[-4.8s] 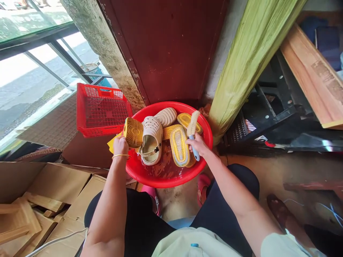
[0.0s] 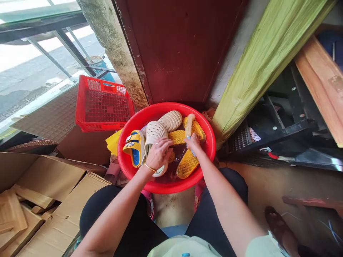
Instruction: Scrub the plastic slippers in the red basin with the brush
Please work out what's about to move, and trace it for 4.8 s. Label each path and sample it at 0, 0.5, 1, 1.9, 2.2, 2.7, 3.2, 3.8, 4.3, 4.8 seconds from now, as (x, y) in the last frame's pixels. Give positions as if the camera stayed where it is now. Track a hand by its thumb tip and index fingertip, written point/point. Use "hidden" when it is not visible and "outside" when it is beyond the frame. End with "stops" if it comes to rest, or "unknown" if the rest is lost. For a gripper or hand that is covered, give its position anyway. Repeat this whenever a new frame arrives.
scrub brush with blue handle: (189, 131) (194, 118) (195, 113) (163, 139) (162, 145) (178, 142) (167, 137) (196, 141) (193, 141) (191, 143)
yellow slipper with teal insole: (177, 137) (177, 135) (178, 133) (165, 144) (159, 140) (163, 134) (159, 145) (143, 138) (141, 139) (141, 133)
left hand: (171, 149)/(174, 144) (175, 150)/(168, 131) unknown
right hand: (184, 139)/(189, 136) (180, 138)/(183, 131) (183, 132)/(187, 121) (175, 160)/(168, 150) (179, 167)/(170, 158) (178, 165)/(176, 153) (177, 160)/(172, 149) (194, 156)/(197, 149) (188, 158)/(194, 151) (186, 157)/(188, 151)

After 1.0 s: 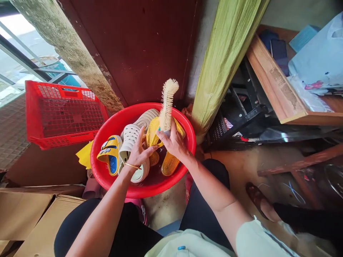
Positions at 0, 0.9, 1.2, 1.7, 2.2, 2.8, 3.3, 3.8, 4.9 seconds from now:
scrub brush with blue handle: (167, 111) (140, 142) (141, 148) (157, 142) (143, 138) (177, 138) (174, 139) (172, 140) (164, 145)
yellow slipper with teal insole: (155, 133) (145, 146) (137, 143) (141, 137) (138, 149) (118, 144) (116, 146) (114, 139) (114, 139)
small yellow clog: (170, 163) (170, 163) (170, 163) (170, 163) (170, 163) (170, 163) (170, 163) (166, 161) (145, 148)
right hand: (159, 131)/(161, 119) (156, 161)/(148, 152) (161, 166)/(151, 159) (160, 165)/(157, 153) (158, 160)/(152, 150) (177, 152)/(179, 145) (171, 156)/(176, 148) (169, 155)/(170, 149) (173, 157)/(169, 148)

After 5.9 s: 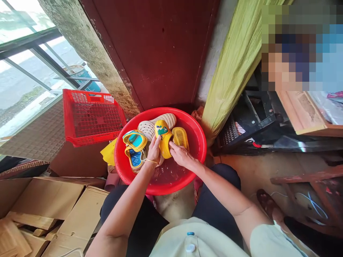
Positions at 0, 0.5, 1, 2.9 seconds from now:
scrub brush with blue handle: (171, 146) (166, 151) (173, 146) (187, 140)
small yellow clog: (163, 138) (165, 140) (166, 141) (140, 139)
right hand: (171, 150)/(166, 144) (174, 162)/(167, 156) (173, 150)/(167, 148) (179, 148)/(184, 145)

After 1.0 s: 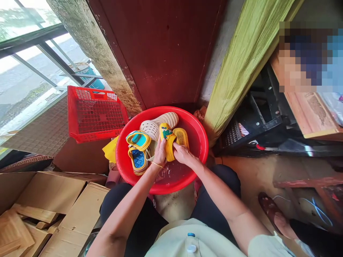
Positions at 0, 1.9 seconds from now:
scrub brush with blue handle: (175, 146) (189, 140)
small yellow clog: (168, 141) (142, 137)
left hand: (165, 139)/(165, 132) (133, 133)/(135, 133)
right hand: (175, 150)/(169, 147) (181, 147)/(186, 145)

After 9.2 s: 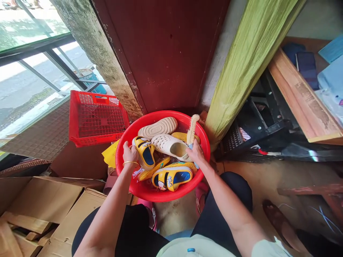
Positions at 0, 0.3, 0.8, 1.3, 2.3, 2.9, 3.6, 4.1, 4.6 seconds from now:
scrub brush with blue handle: (192, 133) (186, 124) (185, 128) (182, 127) (184, 123) (184, 125) (166, 133) (156, 148) (164, 151)
small yellow clog: (182, 137) (182, 137) (182, 137) (182, 137) (180, 135) (164, 137) (154, 142) (154, 145) (154, 147)
yellow cartoon slipper with blue insole: (144, 152) (135, 153) stops
white perforated clog: (171, 147) (170, 147) (166, 147) (184, 140) stops
left hand: (134, 145)/(131, 141) (166, 158)/(168, 145) (165, 162)/(169, 159) (165, 164)/(166, 165) (166, 154)/(167, 152) (163, 143)/(162, 141) (160, 150)/(151, 133) unknown
right hand: (188, 149)/(188, 139) (188, 140)/(189, 136) (188, 141)/(189, 136) (186, 140)/(187, 136) (189, 140)/(187, 134) (175, 146)/(175, 136) (172, 148)/(172, 134) (170, 161)/(164, 151) (166, 158)/(161, 154)

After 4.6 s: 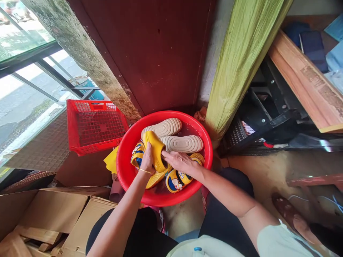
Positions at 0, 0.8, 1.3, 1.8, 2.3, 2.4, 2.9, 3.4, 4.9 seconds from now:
scrub brush with blue handle: (165, 153) (164, 155) (177, 146) (174, 133) (168, 137) (168, 138) (144, 150) (155, 158) hidden
small yellow clog: (155, 150) (154, 150) (144, 136) (138, 139) (145, 140) (145, 139) (134, 145) (145, 150) (146, 155)
left hand: (147, 142)/(157, 143) (155, 143)/(155, 142) (154, 143)/(134, 130) (137, 137)/(137, 135) (157, 145)/(156, 139) (154, 143)/(155, 138) (139, 143)/(147, 143) (133, 142)/(152, 142) (149, 153)/(138, 148)
right hand: (167, 160)/(162, 157) (167, 161)/(163, 159) (184, 156)/(178, 150) (173, 154)/(173, 143) (159, 157)/(161, 149) (160, 159)/(160, 152) (168, 159)/(157, 151) (176, 154)/(164, 148) unknown

